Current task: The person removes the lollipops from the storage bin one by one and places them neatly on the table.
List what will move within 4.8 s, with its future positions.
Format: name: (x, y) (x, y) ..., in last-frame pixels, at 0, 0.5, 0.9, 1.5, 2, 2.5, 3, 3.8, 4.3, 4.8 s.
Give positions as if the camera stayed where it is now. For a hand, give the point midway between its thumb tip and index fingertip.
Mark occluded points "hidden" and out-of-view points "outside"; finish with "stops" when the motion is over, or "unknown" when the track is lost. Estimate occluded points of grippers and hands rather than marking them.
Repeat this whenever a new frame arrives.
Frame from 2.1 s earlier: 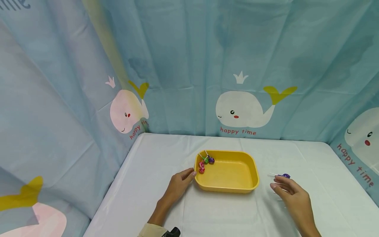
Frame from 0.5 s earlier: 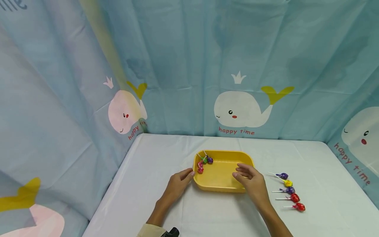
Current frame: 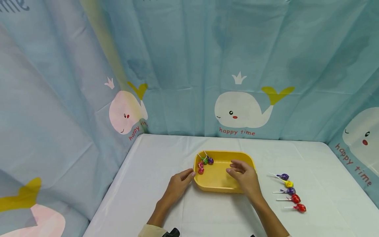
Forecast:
purple lollipop: (211, 161) (211, 161) (211, 161) (211, 161) (211, 160) (209, 161) (209, 163) (212, 163) (219, 162) (224, 162)
right hand: (226, 166) (219, 163) (215, 162) (210, 161) (207, 162) (206, 163) (205, 165) (208, 165) (214, 163) (220, 162)

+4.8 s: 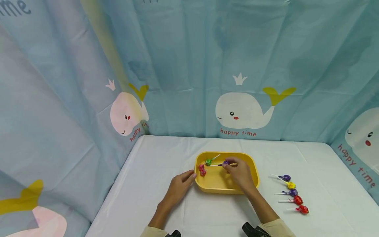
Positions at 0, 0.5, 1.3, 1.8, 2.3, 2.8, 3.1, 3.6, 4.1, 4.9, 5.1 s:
purple lollipop: (225, 163) (234, 164) (256, 165) (270, 167) (286, 171) (301, 176) (307, 178) (310, 179) stops
right hand: (221, 163) (231, 164) (253, 165) (268, 167) (286, 171) (302, 176) (309, 180) (314, 180) (314, 180) (314, 178) (313, 176)

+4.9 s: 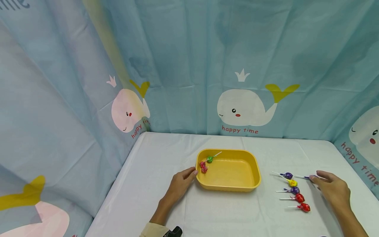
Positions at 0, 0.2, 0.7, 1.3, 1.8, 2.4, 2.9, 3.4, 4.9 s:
right hand: (316, 176) (316, 174) (303, 168) (279, 163) (265, 160) (252, 160) (241, 162) (227, 163) (206, 169)

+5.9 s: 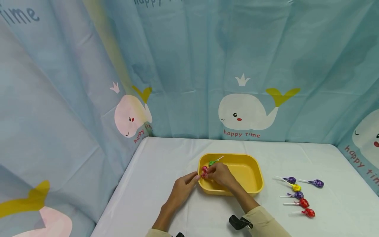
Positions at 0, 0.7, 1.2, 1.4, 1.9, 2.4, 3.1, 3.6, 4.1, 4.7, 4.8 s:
pink lollipop: (205, 175) (207, 176) (211, 175) (214, 174) (220, 172) (228, 170) (240, 170) (252, 170) (265, 170) (282, 174) (285, 175)
right hand: (203, 177) (202, 180) (207, 179) (209, 177) (215, 172) (224, 169) (236, 168) (249, 168) (263, 168) (280, 173) (284, 174)

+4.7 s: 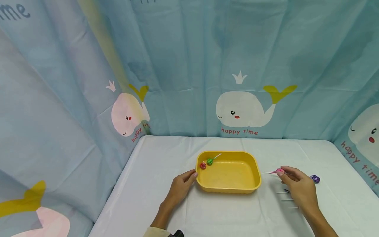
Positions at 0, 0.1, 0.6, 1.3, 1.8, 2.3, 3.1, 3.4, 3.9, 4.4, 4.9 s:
pink lollipop: (279, 171) (282, 172) (296, 176) (311, 182) (321, 185) stops
right hand: (278, 169) (281, 171) (295, 174) (312, 181) (323, 186) (323, 189) (326, 188) (324, 183) (307, 176) (287, 172) (273, 168)

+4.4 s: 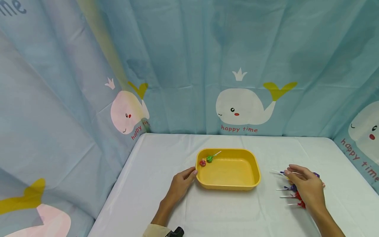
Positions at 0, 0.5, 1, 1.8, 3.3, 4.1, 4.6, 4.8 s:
right hand: (286, 169) (272, 165) (263, 163) (247, 160) (218, 159) (210, 160) (204, 163) (203, 163)

